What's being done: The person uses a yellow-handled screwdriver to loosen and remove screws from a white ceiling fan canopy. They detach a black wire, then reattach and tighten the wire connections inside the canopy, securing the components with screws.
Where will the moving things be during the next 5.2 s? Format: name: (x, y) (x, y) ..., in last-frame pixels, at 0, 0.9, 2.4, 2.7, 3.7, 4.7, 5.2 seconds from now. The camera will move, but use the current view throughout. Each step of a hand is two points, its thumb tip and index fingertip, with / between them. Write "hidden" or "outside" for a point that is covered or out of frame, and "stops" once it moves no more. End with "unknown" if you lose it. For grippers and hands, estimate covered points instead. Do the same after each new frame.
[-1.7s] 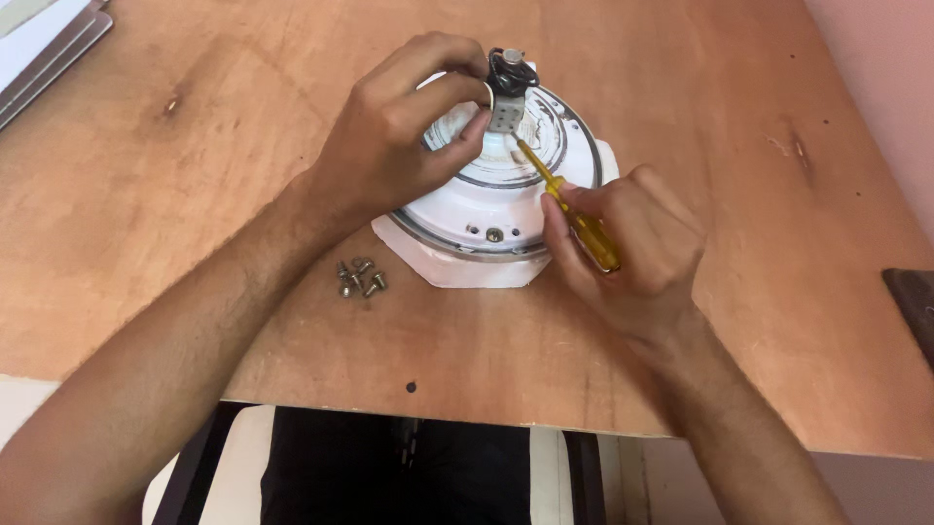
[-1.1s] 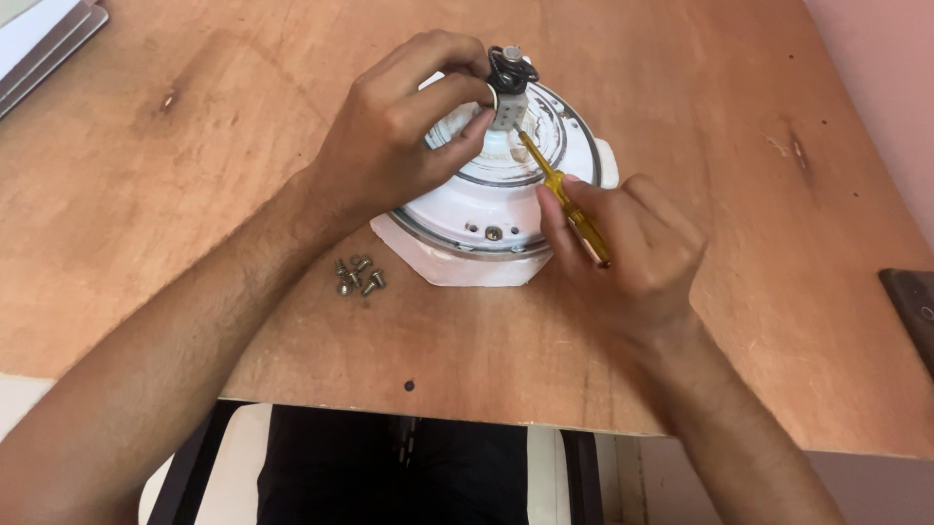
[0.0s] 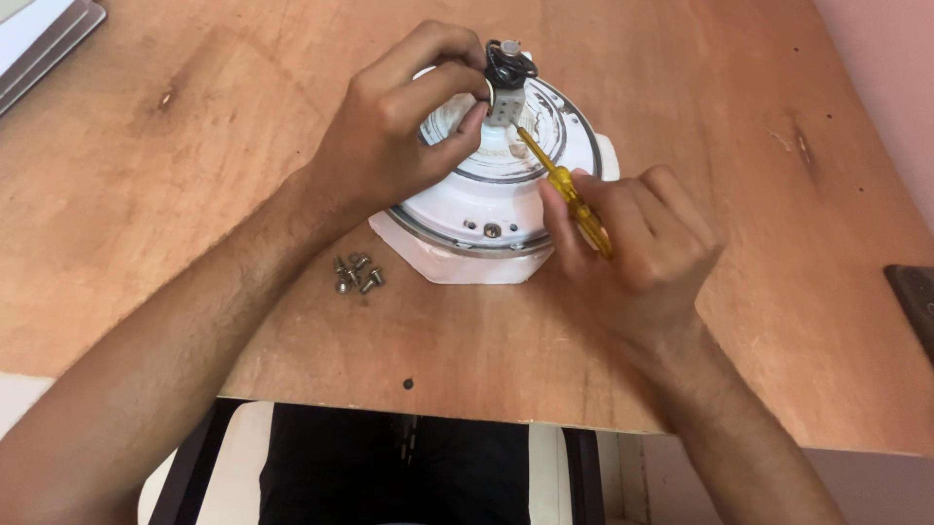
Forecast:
yellow-handled screwdriver: (566, 191) (610, 159) (573, 186) (569, 184) (570, 179) (557, 173) (569, 178)
left hand: (478, 112)/(474, 96) (482, 117)/(465, 88) (499, 124)/(487, 89) (490, 119)/(486, 91) (496, 121)/(486, 89) (500, 126)/(490, 96) (501, 127)/(493, 91)
right hand: (550, 186)/(578, 187) (597, 151)/(626, 159) (561, 183)/(579, 175) (558, 181)/(578, 173) (558, 177)/(576, 173) (568, 171)/(576, 173) (583, 176)/(586, 179)

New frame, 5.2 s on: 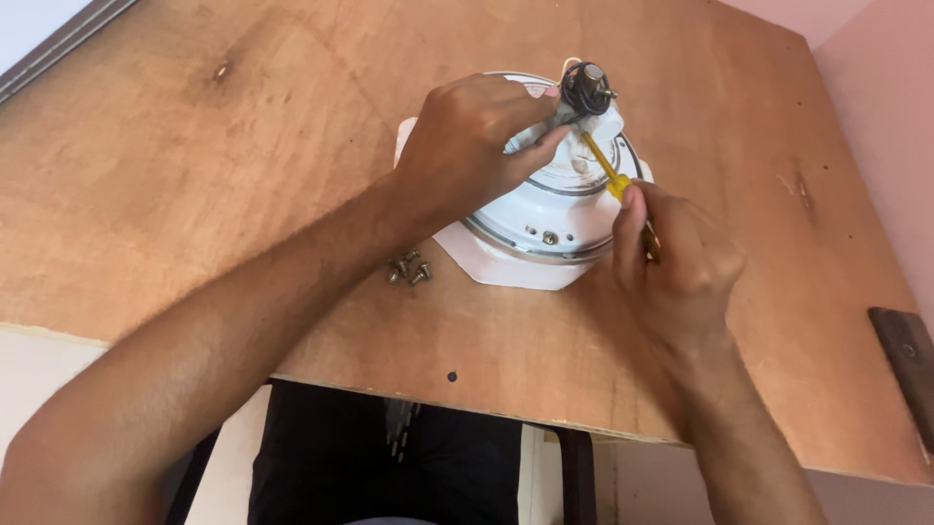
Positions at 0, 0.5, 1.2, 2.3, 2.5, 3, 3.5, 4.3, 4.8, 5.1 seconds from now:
yellow-handled screwdriver: (620, 188) (617, 182) (613, 181) (622, 185) (609, 181) (615, 175) (613, 185) (645, 126) (638, 119) (679, 112)
coiled black wire: (585, 90) (585, 90) (585, 90) (585, 90) (585, 90) (585, 90) (585, 90) (577, 105) (583, 104) (612, 98)
left hand: (560, 133)/(559, 98) (563, 133)/(560, 95) (563, 134)/(561, 97) (556, 139)/(554, 111) (554, 137)/(555, 101) (559, 141)/(554, 105) (555, 146)/(548, 99) (556, 141)/(554, 94) (566, 143)/(584, 63) (560, 141)/(579, 80)
right hand: (634, 188)/(637, 191) (615, 192)/(629, 182) (609, 195)/(624, 172) (616, 213)/(662, 150) (612, 200)/(620, 170) (616, 190)/(628, 162) (618, 195)/(608, 164) (588, 142)/(603, 97) (592, 128)/(602, 82) (630, 124)/(652, 71)

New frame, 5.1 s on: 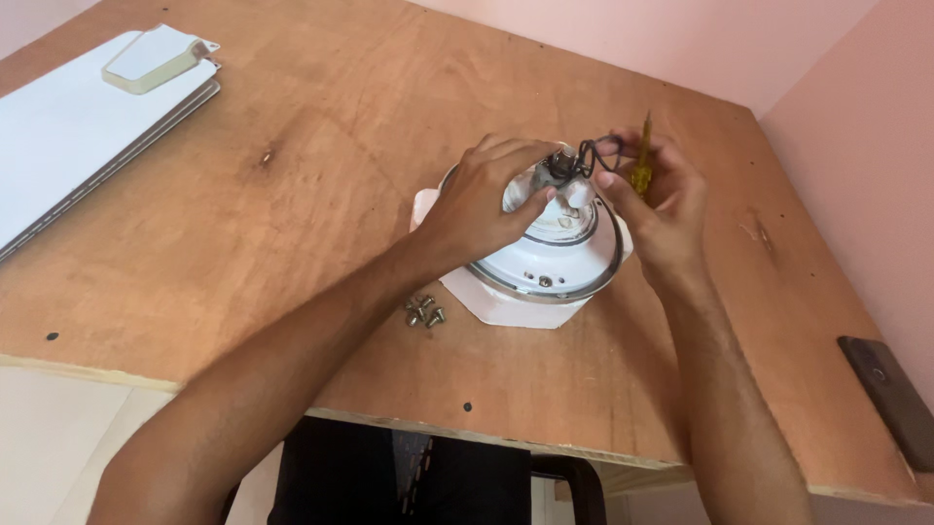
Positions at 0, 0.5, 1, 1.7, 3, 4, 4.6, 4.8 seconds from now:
yellow-handled screwdriver: (642, 166) (615, 181) (649, 177) (671, 206) (731, 204) (621, 204) stops
coiled black wire: (587, 159) (570, 171) (578, 168) (567, 138) (664, 186) (598, 99) (553, 107) (542, 91)
left hand: (549, 194)/(559, 147) (546, 187)/(565, 154) (537, 180)/(560, 147) (542, 170)/(548, 148) (648, 175)/(645, 173) (582, 118)/(569, 127) (551, 162)/(557, 147) (538, 166)/(542, 153)
right hand: (605, 178)/(617, 137) (568, 197)/(590, 142) (589, 183)/(599, 172) (623, 185)/(614, 174) (716, 161)/(707, 181) (577, 196)/(580, 177) (586, 189)/(581, 172) (588, 186)/(583, 172)

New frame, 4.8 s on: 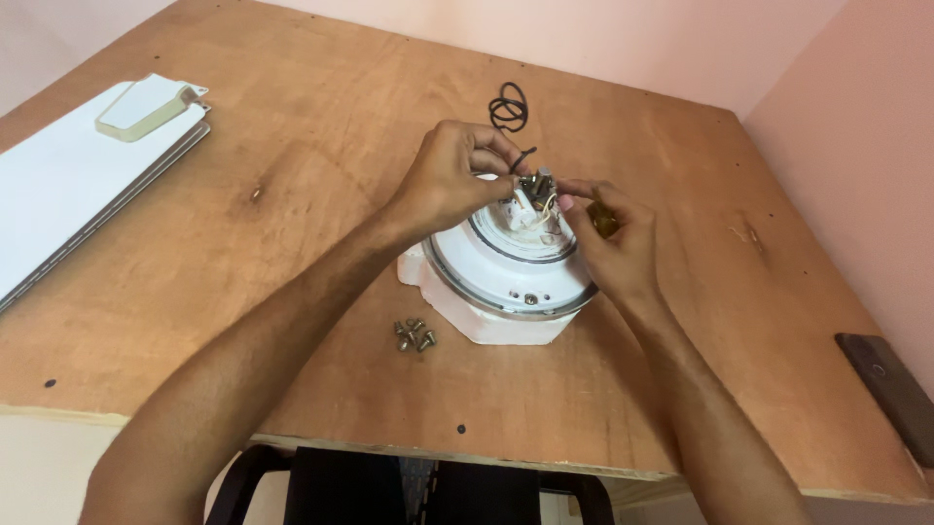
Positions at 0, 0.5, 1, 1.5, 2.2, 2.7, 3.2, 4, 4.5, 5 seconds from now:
yellow-handled screwdriver: (601, 216) (607, 219) (631, 220) (626, 219) (587, 227) (593, 222) (612, 273) (634, 214) (608, 229) (619, 224)
coiled black wire: (509, 112) (589, 171) (549, 144) (599, 89) (679, 199) (649, 188) (568, 265) (520, 318) stops
left hand: (513, 183)/(517, 171) (564, 150)/(570, 144) (524, 141)/(542, 131) (569, 114)/(576, 112) (601, 184)/(611, 132) (536, 185)/(551, 180) (528, 188)/(556, 178) (516, 217)/(533, 166) (517, 247)/(522, 152) (519, 270)/(527, 162)
right hand: (565, 199)/(560, 185) (561, 208)/(562, 191) (596, 193)/(590, 178) (590, 197)/(587, 182) (574, 223)/(582, 192) (589, 225)/(579, 207) (569, 281)/(559, 272) (596, 202)/(596, 192) (555, 218)/(568, 190) (575, 206)/(586, 182)

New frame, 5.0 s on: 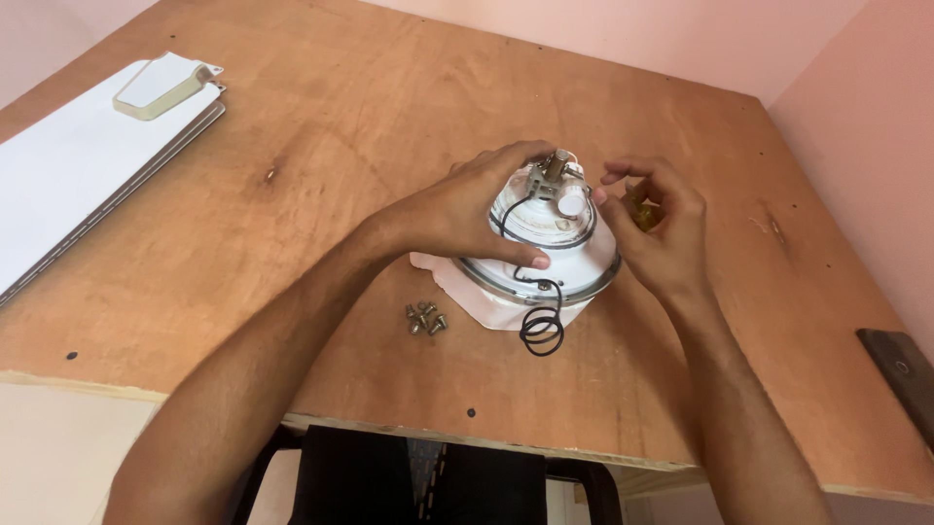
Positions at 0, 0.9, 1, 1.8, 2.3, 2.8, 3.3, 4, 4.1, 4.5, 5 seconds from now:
yellow-handled screwdriver: (644, 213) (620, 183) (620, 173) (618, 176) (623, 174) (627, 173) (627, 167) (621, 179) stops
left hand: (539, 259)/(550, 148) (546, 167)/(549, 157) (540, 168)/(541, 160) (543, 166)/(552, 161) (544, 164)/(547, 164) (543, 164)/(547, 159) (538, 163)/(545, 156) (544, 167)/(545, 156) (543, 168)/(544, 155) (545, 161)/(544, 156) (546, 156)/(545, 156)
right hand: (598, 194)/(610, 169) (570, 178)/(565, 172) (568, 183)/(566, 170) (564, 177)/(561, 163) (569, 173)/(561, 156) (577, 169)/(570, 156) (602, 177)/(572, 153) (570, 168)/(564, 159) (574, 177)/(570, 160) (567, 180)/(569, 164) (568, 183)/(569, 163)

